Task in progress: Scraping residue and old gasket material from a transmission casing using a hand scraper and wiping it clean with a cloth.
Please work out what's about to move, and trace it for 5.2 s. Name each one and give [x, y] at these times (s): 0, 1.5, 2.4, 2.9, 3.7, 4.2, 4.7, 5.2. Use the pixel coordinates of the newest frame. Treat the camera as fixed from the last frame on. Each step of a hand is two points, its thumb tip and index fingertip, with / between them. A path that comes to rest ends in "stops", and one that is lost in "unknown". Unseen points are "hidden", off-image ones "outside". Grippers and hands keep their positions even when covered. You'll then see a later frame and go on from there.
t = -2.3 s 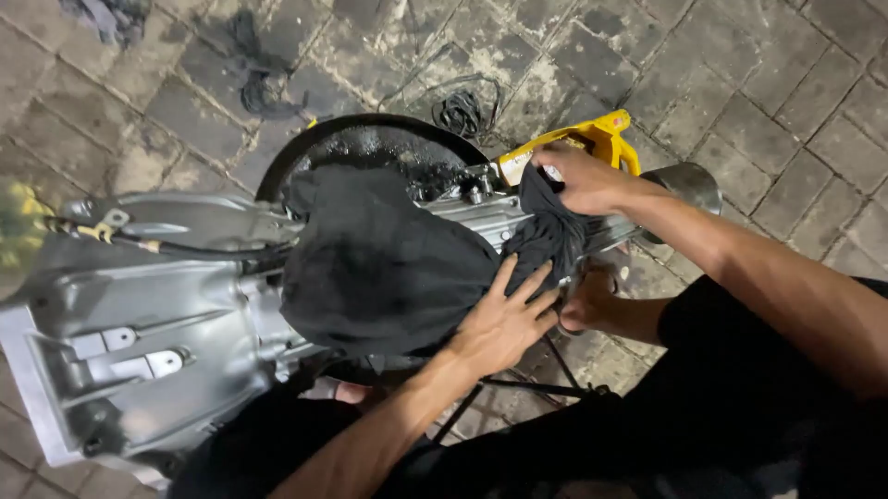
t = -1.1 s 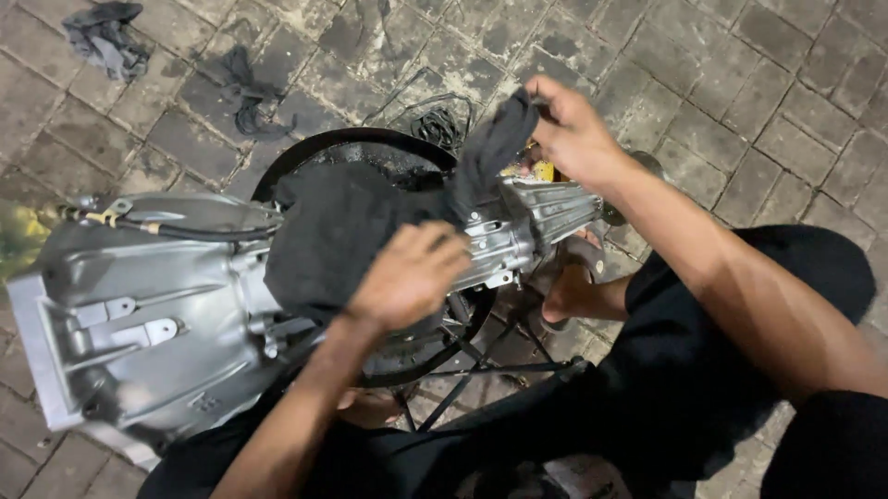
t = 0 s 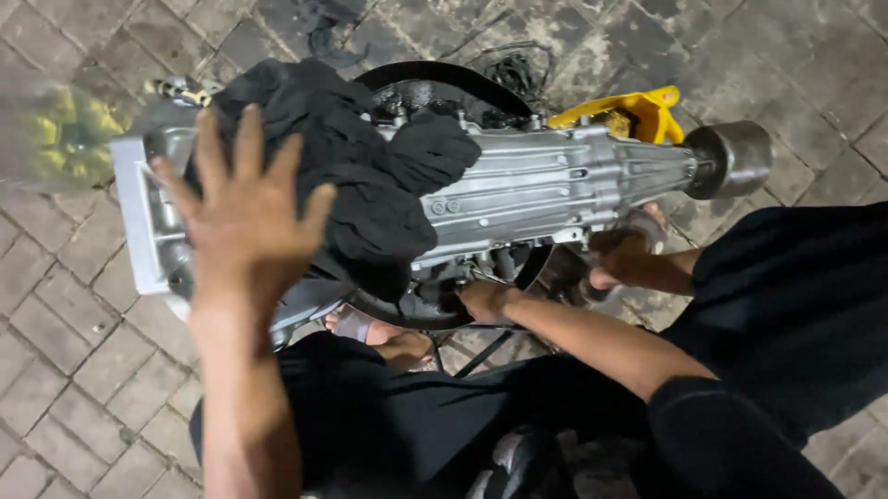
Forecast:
large black cloth: [340, 166] [292, 169] [278, 158] [282, 153] [281, 163] [277, 159] [276, 149] [273, 164]
wire brush: hidden [556, 315] [602, 95] [576, 114] [515, 118] [500, 120] [488, 127] [463, 125]
left hand: [333, 174]/[299, 135] [430, 166]/[443, 146] [393, 202]/[394, 201] [405, 202]/[403, 200] [403, 203]/[405, 201] [411, 233]/[403, 199] [393, 196]/[397, 200] [393, 203]/[399, 204]
right hand: [468, 310]/[455, 295] [606, 316]/[567, 297] [613, 74]/[630, 91] [592, 104]/[636, 112] [523, 112]/[566, 126] [515, 115]/[559, 128] [501, 119]/[547, 135] [469, 122]/[515, 142]

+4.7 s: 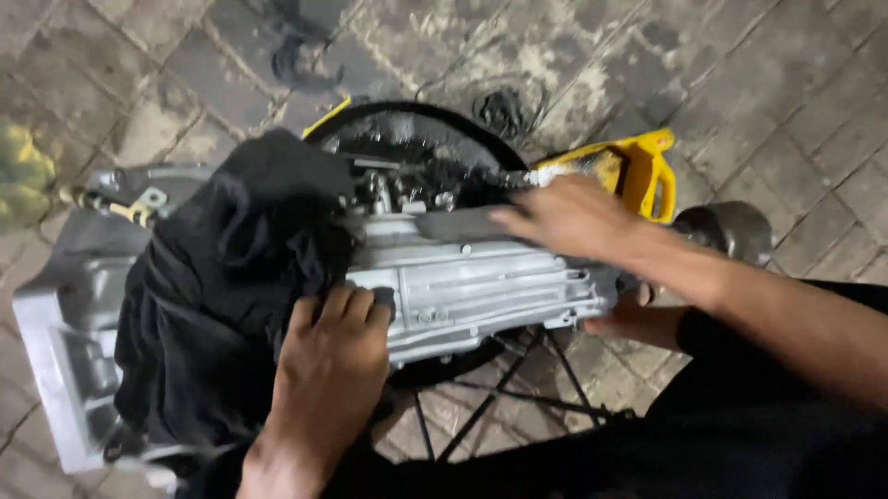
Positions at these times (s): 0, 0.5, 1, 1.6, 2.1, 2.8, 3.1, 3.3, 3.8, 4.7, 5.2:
wire brush: [479, 223] [451, 226] [600, 269] [581, 253] [548, 230] [558, 290] [523, 228] [548, 291] [538, 282] [524, 271] [486, 241]
left hand: [371, 337]/[376, 338] [371, 325]/[378, 318] [368, 339]/[378, 343] [379, 333]/[385, 329] [378, 341]/[384, 332] [378, 348]/[389, 329] [381, 343]/[389, 328] [379, 346]/[390, 326] [385, 349]/[387, 341] [382, 352]/[385, 351] [368, 350]/[353, 347]
right hand: [494, 219]/[542, 235] [458, 224]/[508, 246] [601, 369]/[607, 237] [585, 310]/[568, 245] [558, 271]/[542, 214] [549, 324]/[536, 255] [525, 270]/[510, 216] [556, 347]/[545, 274] [544, 334]/[532, 260] [535, 308]/[520, 242] [494, 283]/[484, 226]

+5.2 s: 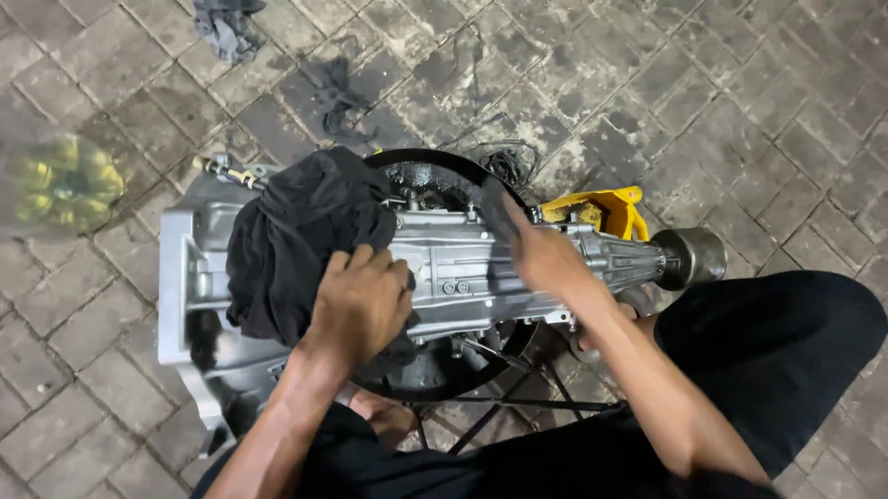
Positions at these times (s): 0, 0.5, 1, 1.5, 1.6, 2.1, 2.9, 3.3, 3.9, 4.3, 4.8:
large black cloth: [308, 243] [317, 245] [315, 259] [313, 262] [310, 258] [313, 259] [319, 259] [317, 251] [321, 254] [327, 252] [319, 254]
wire brush: [504, 215] [495, 205] [496, 209] [498, 230] [497, 241] [518, 260] [547, 251] [559, 255] [560, 232] [579, 231] [568, 267]
left hand: [408, 297]/[397, 292] [370, 267]/[339, 220] [317, 244]/[292, 251] [330, 278]/[326, 242] [331, 276]/[325, 242] [328, 276]/[322, 244] [331, 274]/[328, 243] stops
right hand: [511, 245]/[502, 207] [503, 233]/[494, 187] [496, 246]/[488, 203] [499, 276]/[493, 224] [500, 289]/[492, 237] [530, 294]/[522, 245] [539, 271]/[528, 228] [566, 305]/[549, 250] [574, 267]/[560, 219] [589, 277]/[575, 223] [595, 297]/[568, 256]

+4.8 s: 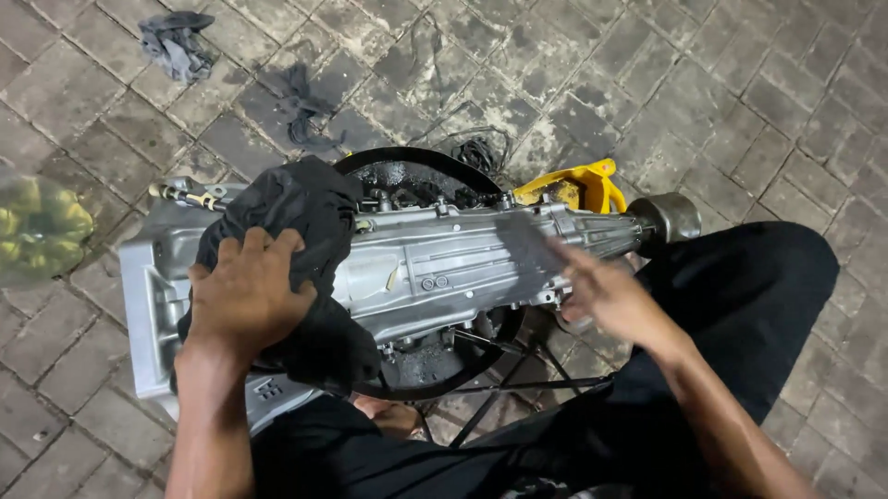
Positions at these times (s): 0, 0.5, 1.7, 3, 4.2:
large black cloth: [289, 268] [284, 275] [285, 277] [259, 288] [267, 278]
wire brush: [538, 249] [450, 240] [467, 237] [462, 243] [430, 242]
left hand: [303, 285]/[300, 255] [306, 288]/[301, 252] [307, 291]/[301, 257] [202, 281]/[188, 265] [282, 261]/[248, 268]
right hand: [567, 276]/[538, 238] [473, 288]/[448, 238] [484, 280]/[467, 245] [487, 286]/[469, 238] [451, 292]/[433, 241]

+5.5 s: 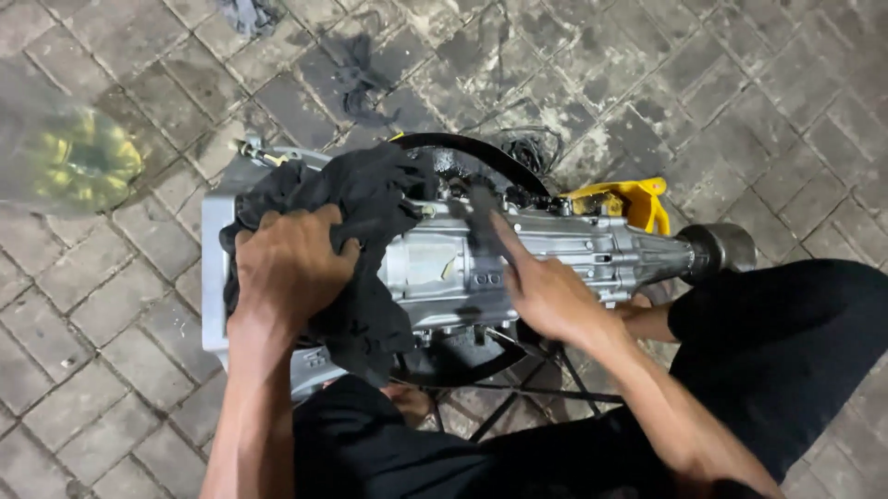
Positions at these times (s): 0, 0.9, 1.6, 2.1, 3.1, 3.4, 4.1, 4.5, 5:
large black cloth: [337, 249] [342, 252] [335, 253] [347, 260] [367, 249] [375, 249] [376, 247] [414, 259] [443, 246]
wire brush: [490, 226] [451, 201] [587, 262] [643, 254] [630, 265] [632, 266] [639, 268] [638, 264] [640, 259]
left hand: [352, 228]/[324, 229] [361, 232]/[335, 248] [351, 237]/[332, 224] [398, 234]/[357, 178] [473, 246]/[476, 214] [480, 236]/[496, 224] [471, 237]/[475, 221] [506, 233]/[510, 221] [539, 259]/[555, 233]
right hand: [507, 282]/[492, 227] [456, 238]/[443, 196] [597, 282]/[595, 246] [653, 281]/[656, 248] [644, 308]/[644, 265] [645, 305]/[643, 261] [652, 306]/[650, 262] [642, 307]/[644, 262] [643, 302]/[645, 258]

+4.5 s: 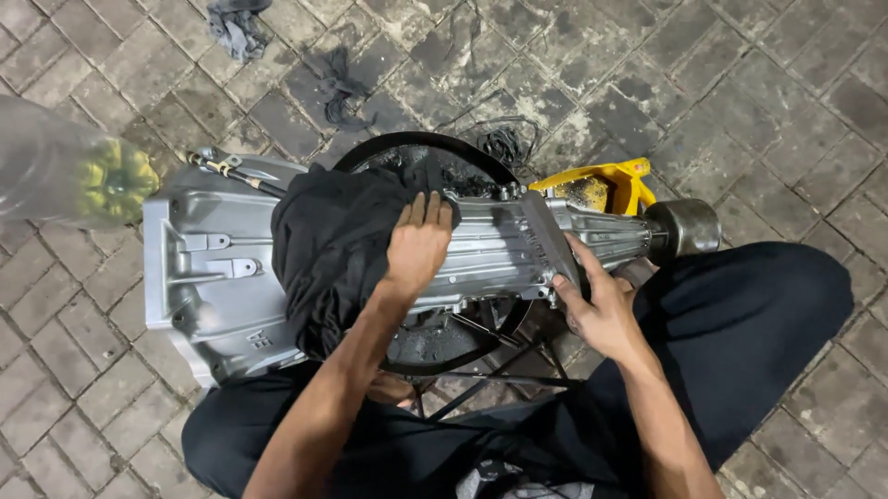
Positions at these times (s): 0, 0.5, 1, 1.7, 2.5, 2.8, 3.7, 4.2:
large black cloth: [350, 249] [387, 236] [426, 225] [422, 222] [285, 257] [322, 256] [392, 245] [310, 274]
wire brush: [551, 241] [555, 236] [646, 214] [657, 228] [617, 217] [603, 219] [619, 224] [604, 222]
left hand: [440, 220]/[444, 208] [484, 244]/[496, 218] [535, 234]/[541, 216] [519, 222]/[518, 230] [265, 180]/[243, 183] [418, 218]/[413, 210] [500, 230]/[496, 212] [397, 292]/[371, 304]
right hand: [553, 284]/[559, 239] [557, 279]/[562, 235] [641, 252]/[662, 215] [656, 263]/[677, 227] [614, 259]/[633, 220] [605, 264]/[620, 226] [611, 267]/[629, 230] [603, 266]/[619, 227]

